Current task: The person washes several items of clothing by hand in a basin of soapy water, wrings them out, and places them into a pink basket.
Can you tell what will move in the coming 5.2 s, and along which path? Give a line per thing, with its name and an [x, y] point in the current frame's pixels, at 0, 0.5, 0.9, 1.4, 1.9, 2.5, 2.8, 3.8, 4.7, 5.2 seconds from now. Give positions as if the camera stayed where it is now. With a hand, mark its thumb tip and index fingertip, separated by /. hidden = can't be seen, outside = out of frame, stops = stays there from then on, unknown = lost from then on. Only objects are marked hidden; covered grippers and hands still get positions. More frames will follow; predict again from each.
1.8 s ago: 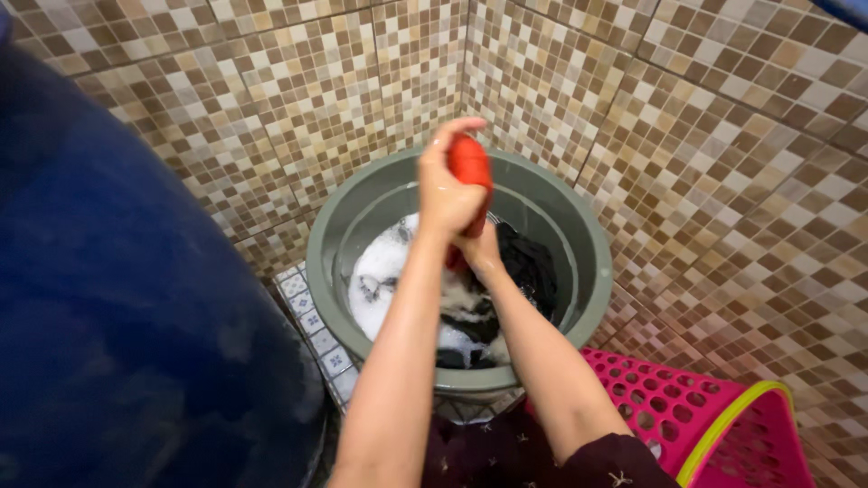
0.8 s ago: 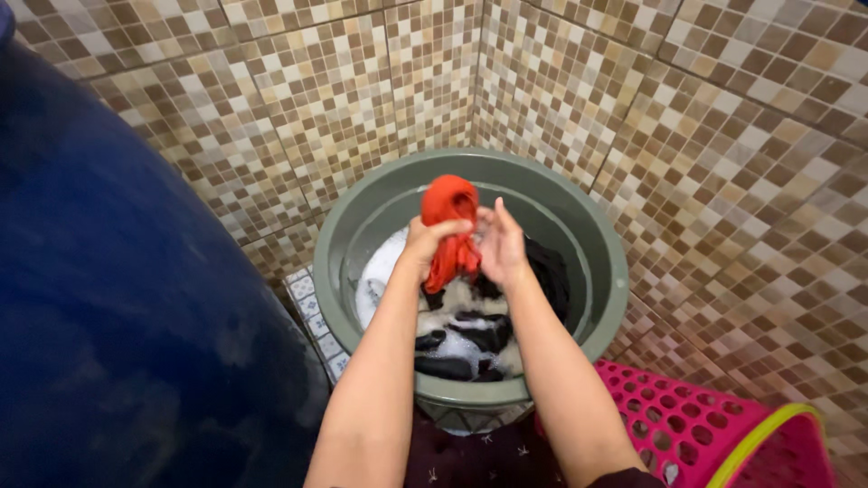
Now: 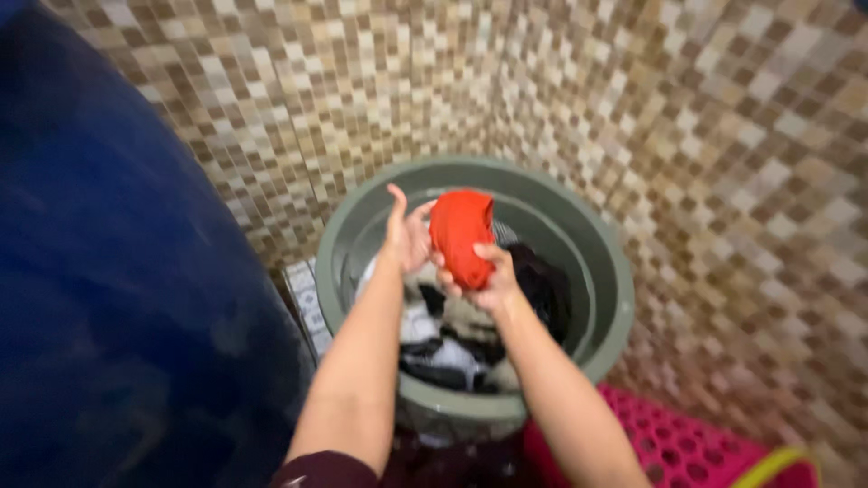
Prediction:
red-orange garment: [462, 237] [451, 219] [454, 236] [464, 239] [542, 258] outside [680, 487] hidden hidden hidden
plain black garment: hidden hidden hidden hidden hidden hidden hidden hidden [427, 281] [449, 238]
left hand: [392, 188]/[451, 202] [460, 169]/[451, 171] [473, 193]/[467, 192] [467, 190]/[460, 191] [532, 195]/[526, 205] [710, 471]/[730, 427] [690, 479]/[726, 446] [508, 241]/[503, 249] [396, 257]/[387, 251] [467, 264]/[447, 247]
right hand: [478, 251]/[435, 244] [459, 245]/[439, 222] [426, 260]/[442, 235] [429, 252]/[462, 231] [539, 302]/[550, 247] outside outside/[684, 469] [528, 261]/[525, 256] [414, 263]/[424, 261] [468, 197]/[462, 196]

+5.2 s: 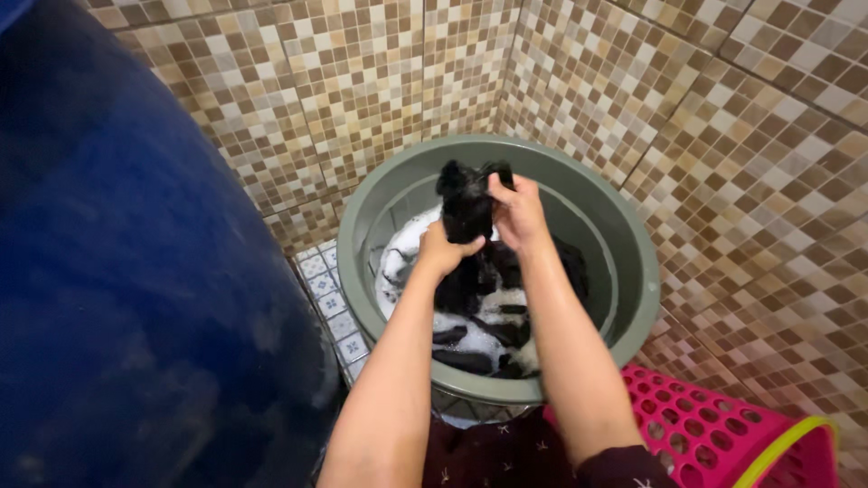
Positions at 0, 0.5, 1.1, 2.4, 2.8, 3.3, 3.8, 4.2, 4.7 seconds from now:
plain black garment: [467, 224] [454, 220] [445, 247] [463, 225] [456, 234] [444, 212] [428, 241] [431, 207] [455, 188]
left hand: [483, 250]/[462, 232] [451, 191]/[435, 204] [388, 161]/[404, 174] [469, 247]/[441, 204] [426, 220]/[413, 183] [419, 215]/[413, 190] [414, 230]/[418, 212] [421, 238]/[400, 205] [425, 205]/[417, 181]
right hand: [487, 182]/[481, 181] [471, 229]/[471, 198] [510, 209]/[526, 187] [477, 218]/[469, 192] [455, 239]/[455, 229] [468, 198]/[460, 178] [404, 263]/[405, 253] [440, 199]/[436, 188] [476, 180]/[473, 155]

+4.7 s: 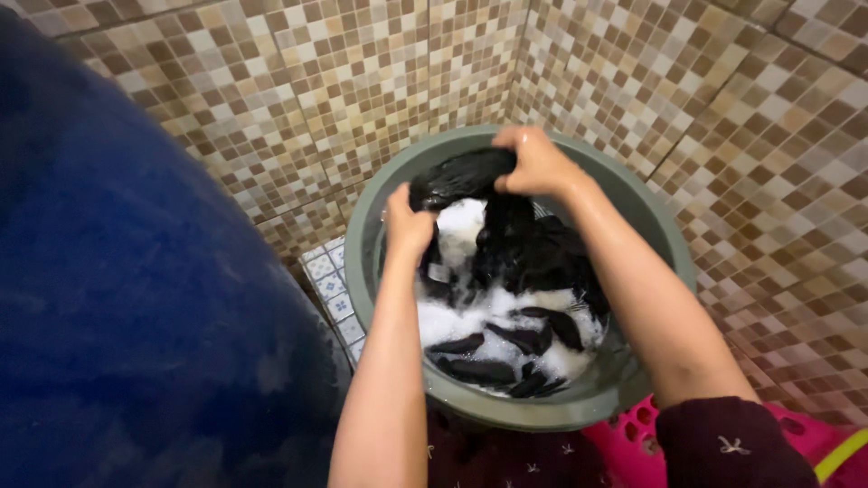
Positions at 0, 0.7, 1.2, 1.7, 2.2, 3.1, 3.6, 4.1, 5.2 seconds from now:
plain black garment: [475, 190] [450, 175] [449, 185] [448, 194] [464, 171] [443, 209] [486, 204] [501, 225] [477, 246]
left hand: [443, 209]/[433, 183] [438, 205]/[409, 175] [419, 239]/[420, 215] [445, 249]/[408, 201] [427, 228]/[410, 193] [463, 252]/[404, 195] [470, 197]/[455, 191] [483, 187]/[475, 183] [474, 208]/[456, 193]
right hand: [499, 180]/[495, 152] [467, 147]/[451, 129] [438, 247]/[431, 229] [464, 181]/[454, 168] [474, 121]/[472, 99] [454, 212]/[448, 198] [559, 180]/[543, 145] [508, 233]/[505, 215] [460, 285]/[520, 207]

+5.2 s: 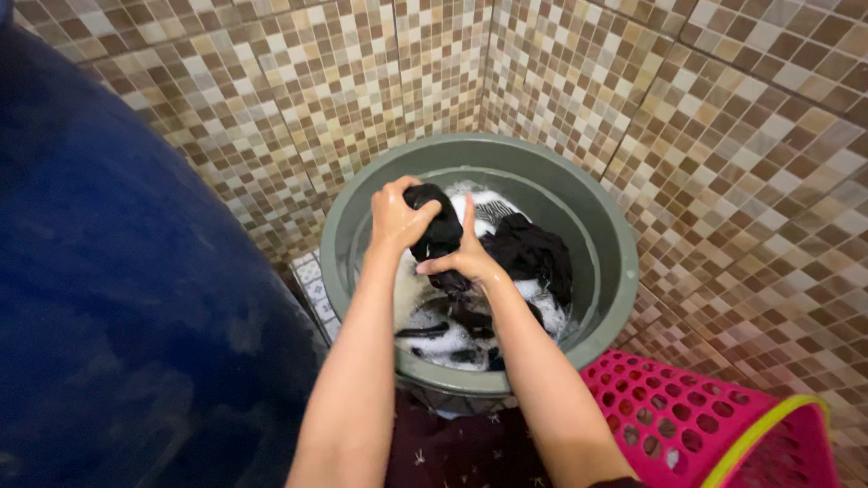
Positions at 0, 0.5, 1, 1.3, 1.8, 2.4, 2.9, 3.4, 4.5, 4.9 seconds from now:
plain black garment: [437, 233] [450, 234] [434, 233] [434, 231] [434, 233] [462, 220] [458, 221] [475, 226] hidden hidden
left hand: [430, 197]/[414, 185] [379, 186]/[401, 151] [436, 173]/[429, 174] [428, 169]/[416, 175] [436, 192]/[420, 193] [454, 182]/[442, 182] [442, 184]/[434, 186] [437, 188]/[439, 194] [736, 448]/[731, 415] [705, 432]/[714, 405]
right hand: [423, 268]/[478, 198] [472, 251]/[430, 250] [484, 228]/[433, 229] [466, 241]/[440, 236] [408, 270]/[421, 247] [431, 233]/[472, 209] [443, 236]/[479, 201] [471, 256]/[482, 231] [698, 462]/[697, 444] [733, 459]/[726, 451]

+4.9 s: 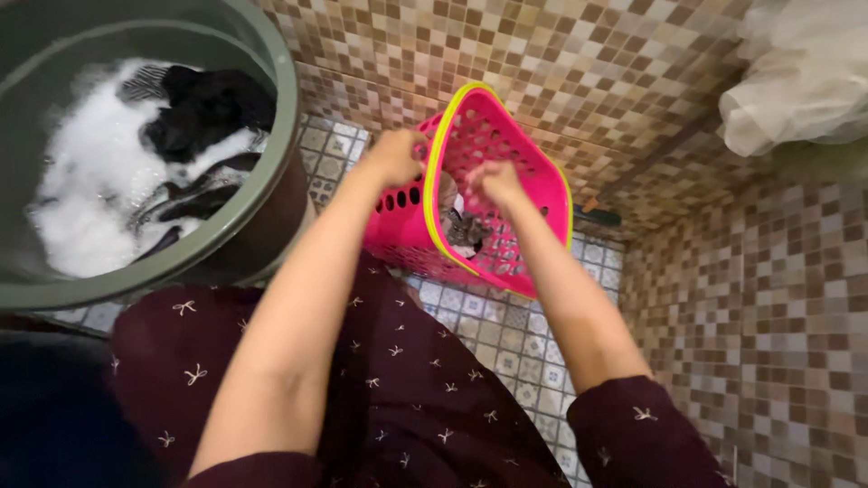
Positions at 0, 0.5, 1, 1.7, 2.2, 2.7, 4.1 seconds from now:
black garment with orange patch: hidden hidden hidden [136, 210] [11, 142] [87, 192] [41, 167]
left hand: [428, 172]/[427, 149] [232, 98]/[234, 79] outside [22, 218]/[4, 202] [100, 179]/[87, 189] outside outside
right hand: [476, 181]/[469, 179] [356, 100]/[348, 100] [156, 133]/[145, 136] [132, 209]/[149, 196] outside [91, 145]/[86, 155] [98, 157]/[86, 140]

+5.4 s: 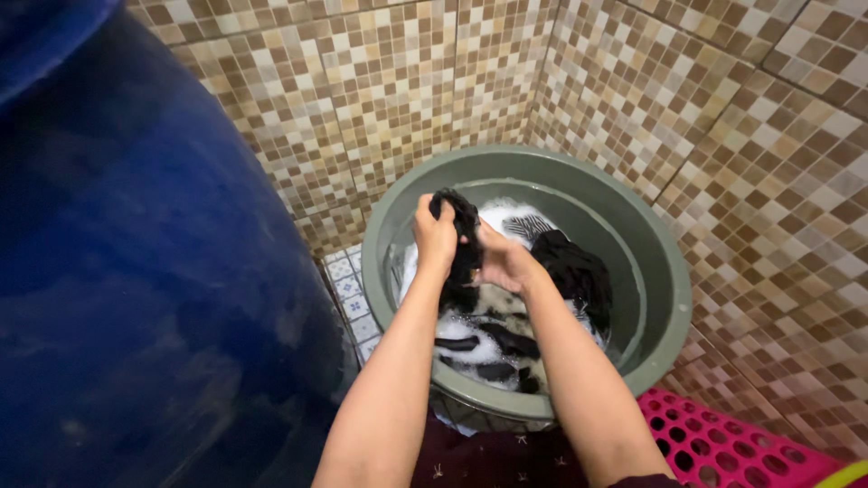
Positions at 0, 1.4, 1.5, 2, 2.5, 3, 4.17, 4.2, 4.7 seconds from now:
black garment with orange patch: [460, 244] [453, 249] [455, 223] [460, 219] [472, 204] [487, 184] [483, 229] [483, 227] [502, 223]
left hand: [449, 199]/[449, 199] [438, 250]/[432, 233] [439, 251]/[432, 229] [448, 212]/[437, 195] [436, 234]/[429, 204] [483, 229]/[465, 214] [483, 186]/[455, 180] [485, 188]/[455, 182] [435, 155]/[487, 175]
right hand: [481, 235]/[469, 218] [454, 240]/[457, 234] [462, 200]/[461, 204] [460, 204]/[463, 191] [432, 277]/[434, 277] [527, 156]/[513, 139] [513, 239]/[483, 232] [507, 241]/[481, 238] [534, 229]/[478, 224]

